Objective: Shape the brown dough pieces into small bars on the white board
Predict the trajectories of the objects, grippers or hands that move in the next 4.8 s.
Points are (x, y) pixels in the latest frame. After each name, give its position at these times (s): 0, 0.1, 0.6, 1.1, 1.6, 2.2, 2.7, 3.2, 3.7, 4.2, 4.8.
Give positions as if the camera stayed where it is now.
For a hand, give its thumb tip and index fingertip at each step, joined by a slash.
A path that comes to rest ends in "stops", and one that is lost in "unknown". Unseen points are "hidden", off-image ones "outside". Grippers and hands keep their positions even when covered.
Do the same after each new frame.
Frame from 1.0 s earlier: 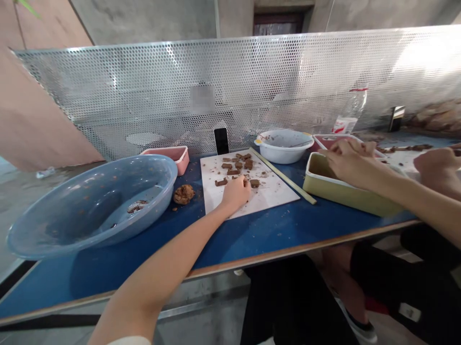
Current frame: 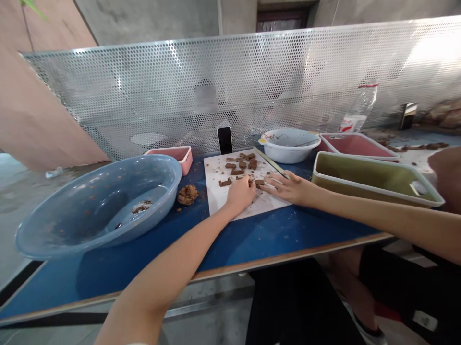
right hand: (279, 190)/(259, 188) (278, 189)/(259, 188) (279, 190)/(259, 187) (267, 177)/(258, 174) (254, 185)/(256, 179) stops

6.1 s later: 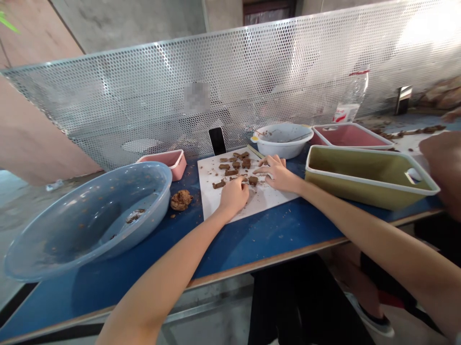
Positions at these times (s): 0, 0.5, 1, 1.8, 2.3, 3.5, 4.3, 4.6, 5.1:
right hand: (263, 177)/(252, 176) (264, 180)/(251, 183) (264, 181)/(250, 183) (251, 182)/(253, 180) (251, 181)/(254, 178) (251, 181)/(255, 180) (267, 177)/(262, 182) (266, 178)/(260, 183) (262, 178)/(260, 183)

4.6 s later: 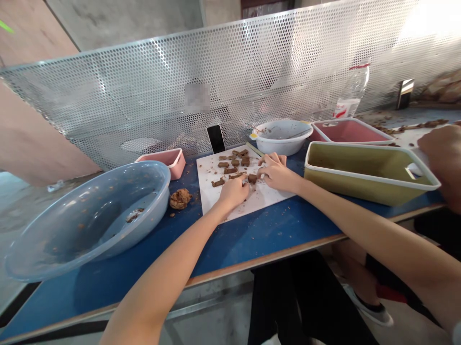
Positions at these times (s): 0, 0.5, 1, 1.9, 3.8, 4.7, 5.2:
left hand: (247, 184)/(248, 176) (245, 185)/(249, 177) (245, 183)/(248, 177) (245, 183)/(248, 185) unknown
right hand: (265, 175)/(260, 180) (261, 175)/(260, 180) (260, 176)/(260, 181) (260, 176)/(259, 181) (262, 172)/(256, 163) (261, 173)/(255, 165) (261, 175)/(255, 167)

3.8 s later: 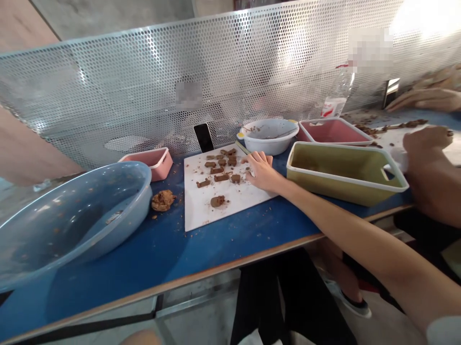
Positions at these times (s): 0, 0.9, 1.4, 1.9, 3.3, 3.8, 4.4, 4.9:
small wooden scraper stick: hidden hidden (225, 178) (222, 181) (221, 182) (223, 185) (228, 188) hidden
right hand: (247, 173)/(241, 165) (246, 175)/(241, 167) (245, 176)/(240, 168) (242, 176)/(237, 173) (233, 176)/(233, 180) (232, 182)/(239, 191) (238, 189)/(235, 190) (233, 196)/(249, 196)

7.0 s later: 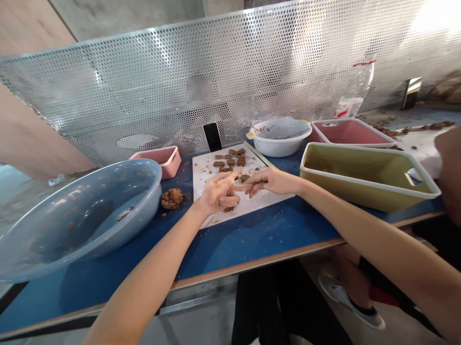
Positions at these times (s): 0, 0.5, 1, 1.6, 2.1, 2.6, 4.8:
right hand: (252, 191)/(242, 191) (240, 190)/(254, 197) (254, 191)/(238, 189) (250, 166)/(253, 175) (261, 153)/(253, 161) (255, 169)/(250, 147) (261, 116)/(261, 103)

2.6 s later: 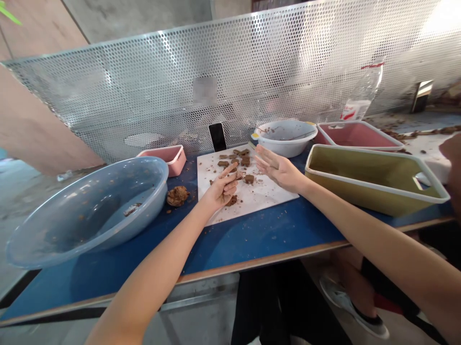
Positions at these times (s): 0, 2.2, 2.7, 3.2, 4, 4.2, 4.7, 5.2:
right hand: (260, 169)/(255, 147) (267, 117)/(267, 104) (266, 129)/(259, 113) (295, 108)/(283, 98) (292, 123)/(265, 123) (291, 114)/(259, 123) (278, 143)/(248, 145) (281, 141)/(250, 146)

